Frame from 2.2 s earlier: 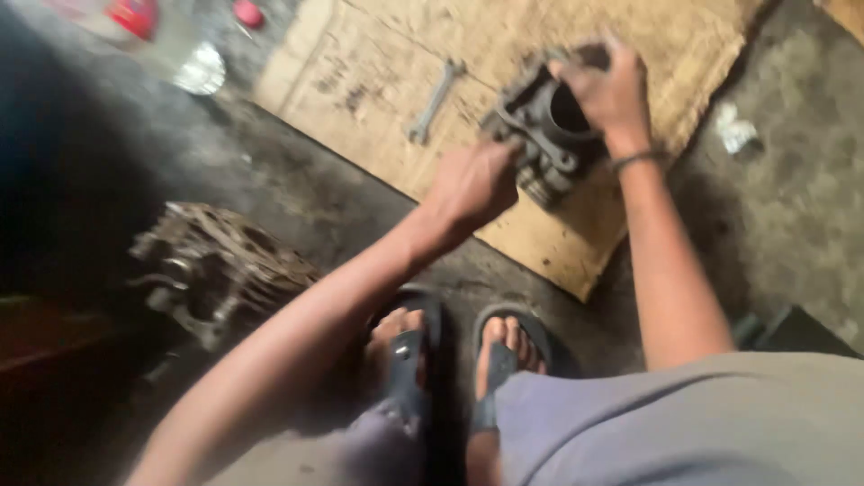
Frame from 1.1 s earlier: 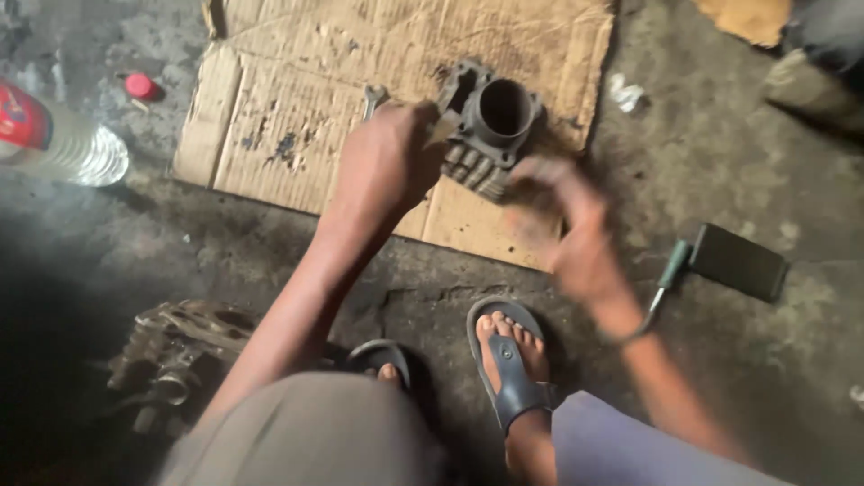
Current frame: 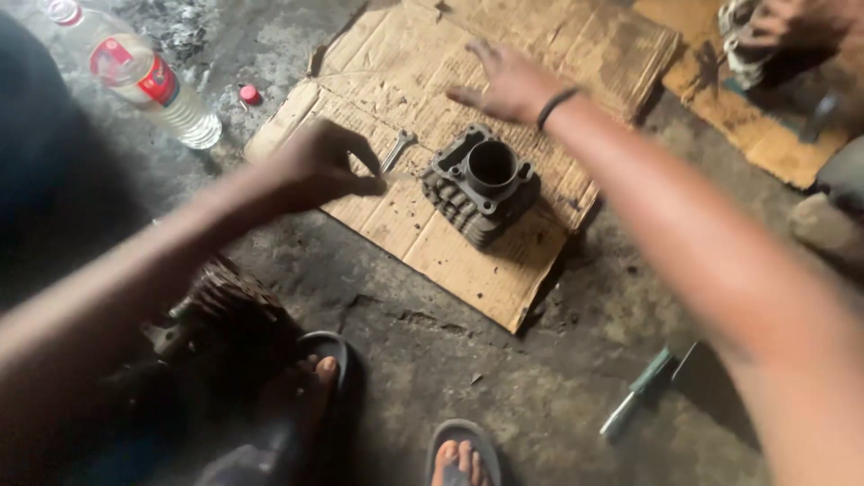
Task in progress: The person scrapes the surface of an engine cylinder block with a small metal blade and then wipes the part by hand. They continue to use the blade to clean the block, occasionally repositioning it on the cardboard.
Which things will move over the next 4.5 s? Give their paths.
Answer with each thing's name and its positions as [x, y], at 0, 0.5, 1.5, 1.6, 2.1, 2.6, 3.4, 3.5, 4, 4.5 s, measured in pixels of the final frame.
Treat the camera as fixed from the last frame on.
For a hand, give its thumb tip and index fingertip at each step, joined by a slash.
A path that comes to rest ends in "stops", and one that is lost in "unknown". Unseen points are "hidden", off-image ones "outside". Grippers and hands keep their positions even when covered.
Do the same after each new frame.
small flat metal blade: [397, 177] hidden hidden hidden [434, 185] [430, 171] [464, 241] [466, 236] [439, 212] [438, 206]
left hand: [383, 187]/[379, 180] [360, 193]/[338, 189] [463, 181]/[454, 171] [465, 184]/[451, 174] [436, 189]/[428, 183] [448, 197]/[442, 169] [451, 238]/[457, 217] [446, 221]/[446, 203] [445, 230]/[445, 233] [435, 221]/[442, 220]
right hand: [457, 118]/[470, 68] [452, 157]/[462, 122] [487, 184]/[486, 120] [488, 184]/[486, 119] [484, 181]/[480, 119] [485, 189]/[482, 127] [485, 192]/[478, 130] stops

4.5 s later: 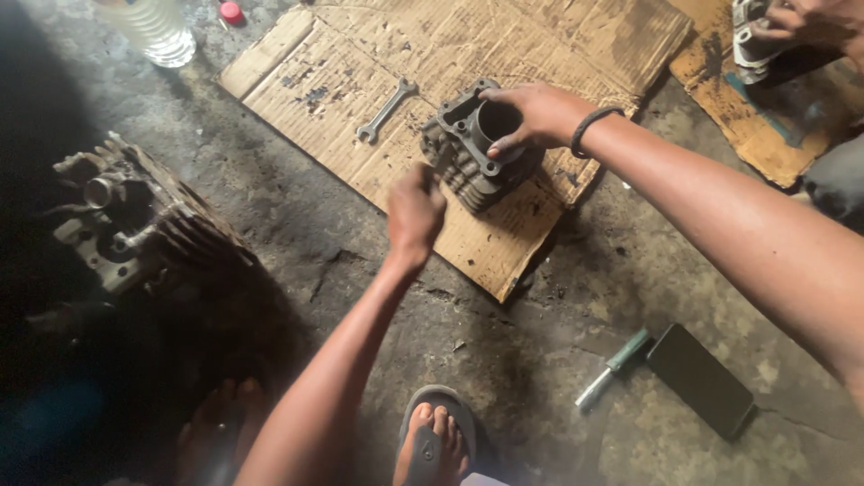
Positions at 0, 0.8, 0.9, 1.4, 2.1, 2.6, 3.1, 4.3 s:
small flat metal blade: [440, 167] [440, 161] [437, 147] [433, 156] [455, 159] [429, 150] [422, 140] [444, 154]
left hand: [435, 183]/[442, 183] [442, 192]/[449, 189] [436, 184]/[441, 183] [426, 175]/[428, 175] [427, 176]/[430, 172] [427, 164]/[428, 177] [411, 164]/[418, 176] [454, 179]/[452, 186]

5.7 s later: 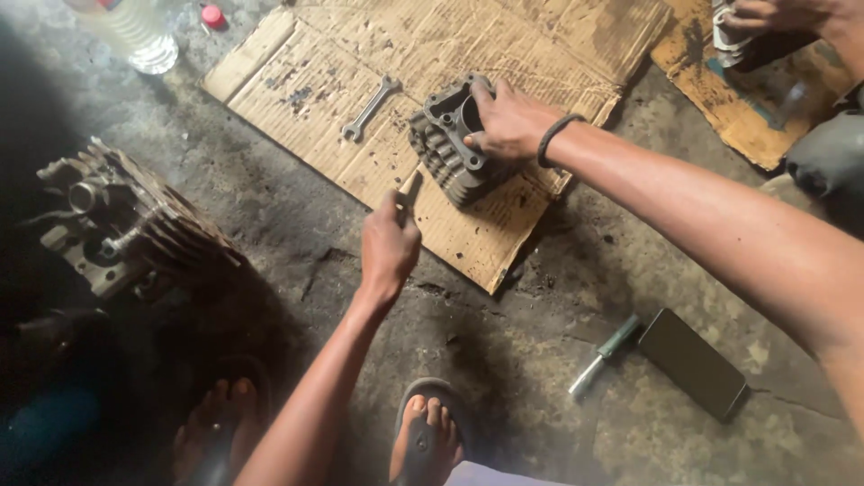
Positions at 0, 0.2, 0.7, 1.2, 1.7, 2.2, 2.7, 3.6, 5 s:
grey finned engine cylinder block: [467, 140] [485, 154] [490, 164] [490, 167] [486, 161] [485, 164] [484, 163] [486, 163] [475, 180]
small flat metal blade: [410, 192] [440, 195] [443, 189] [450, 184] [449, 178] [444, 181] [460, 189] [489, 204] [440, 193]
left hand: [405, 210]/[405, 210] [423, 218]/[424, 214] [436, 211]/[438, 211] [444, 217]/[444, 210] [445, 212]/[447, 206] [442, 211]/[441, 205] [475, 233]/[473, 219] [471, 212]/[471, 230] [424, 208]/[424, 208]
right hand: [465, 144]/[479, 77] [470, 147]/[508, 90] [497, 188]/[470, 132] [545, 176]/[475, 137] [540, 165]/[470, 134] [529, 172]/[467, 131] [529, 175]/[468, 132] [529, 170]/[468, 128] [481, 199]/[480, 130]

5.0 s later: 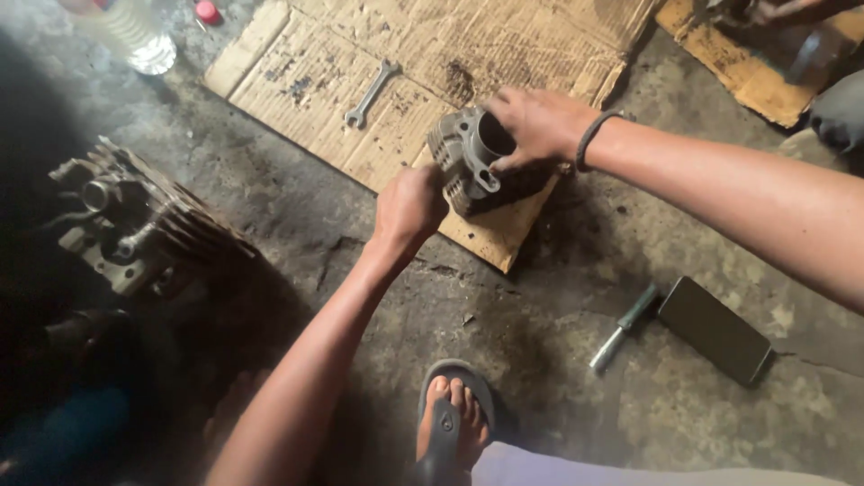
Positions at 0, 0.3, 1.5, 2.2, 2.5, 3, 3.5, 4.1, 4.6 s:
grey finned engine cylinder block: [486, 158] [487, 159] [492, 159] [489, 150] [493, 155] stops
small flat metal blade: [451, 173] [449, 173] [454, 186] [482, 213] [459, 158] [460, 165] [461, 173] [451, 142] [477, 173]
left hand: [435, 190]/[435, 189] [432, 175]/[436, 179] [449, 210]/[443, 217] [471, 235]/[469, 235] [451, 176]/[462, 168] [484, 160]/[479, 168] [478, 166]/[449, 172] [448, 152]/[444, 153] [460, 164]/[474, 166]
right hand: [493, 176]/[488, 106] [499, 174]/[494, 99] [538, 196]/[519, 124] [540, 188]/[519, 132] [544, 193]/[521, 135] [550, 193]/[525, 132] [542, 192]/[517, 146] [514, 233]/[470, 170] [541, 276]/[514, 248]

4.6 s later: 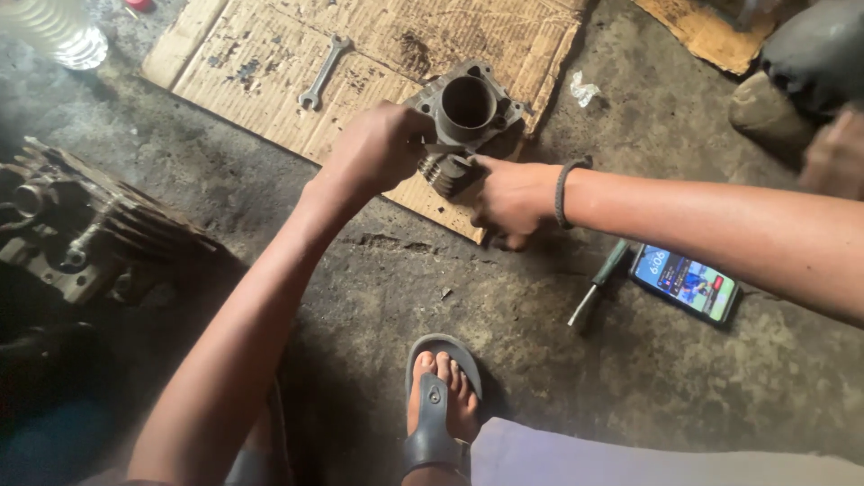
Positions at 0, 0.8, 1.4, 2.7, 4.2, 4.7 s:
grey finned engine cylinder block: [460, 127] [470, 119] [460, 136] [441, 102] [444, 105] [436, 101]
small flat metal blade: [440, 149] [431, 143] [424, 138] [403, 119] [416, 140] [398, 112]
left hand: [422, 140]/[436, 142] [459, 143]/[455, 138] [413, 158]/[410, 161] [401, 153]/[399, 133] [407, 152]/[406, 149] [396, 140]/[391, 138]
right hand: [515, 247]/[487, 222] [539, 195]/[544, 168] [480, 136]/[442, 77] [425, 82]/[463, 38] [431, 103]/[460, 31] [439, 105]/[464, 39]

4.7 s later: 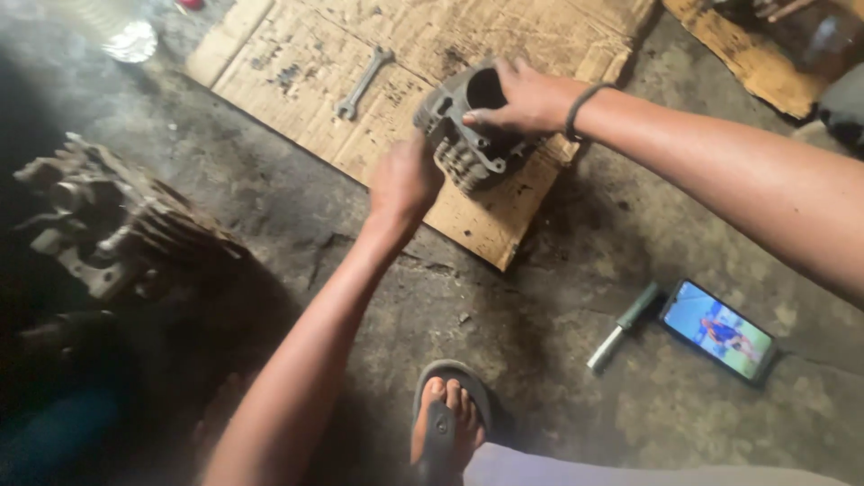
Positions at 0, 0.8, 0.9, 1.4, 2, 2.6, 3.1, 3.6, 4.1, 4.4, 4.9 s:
small flat metal blade: [437, 134] [442, 132] [440, 138] [447, 141] [456, 172] [441, 143] [454, 162] [451, 172] [458, 162] [466, 167] [498, 169]
left hand: [433, 161]/[427, 158] [418, 145]/[429, 145] [424, 147]/[432, 147] [428, 154]/[425, 163] [449, 172]/[446, 178] [437, 165]/[437, 170] [445, 169]/[437, 176] [466, 187]/[465, 198] [458, 190]/[457, 195] [465, 173]/[455, 185] [499, 178]/[486, 199]
right hand: [479, 129]/[512, 62] [470, 131]/[503, 62] [470, 130]/[502, 62] [467, 131]/[501, 59] [471, 123]/[505, 56] [479, 129]/[513, 55] [473, 129]/[507, 55] [481, 134]/[510, 61] [473, 127]/[506, 53] [470, 127]/[501, 50] [486, 126]/[505, 45]

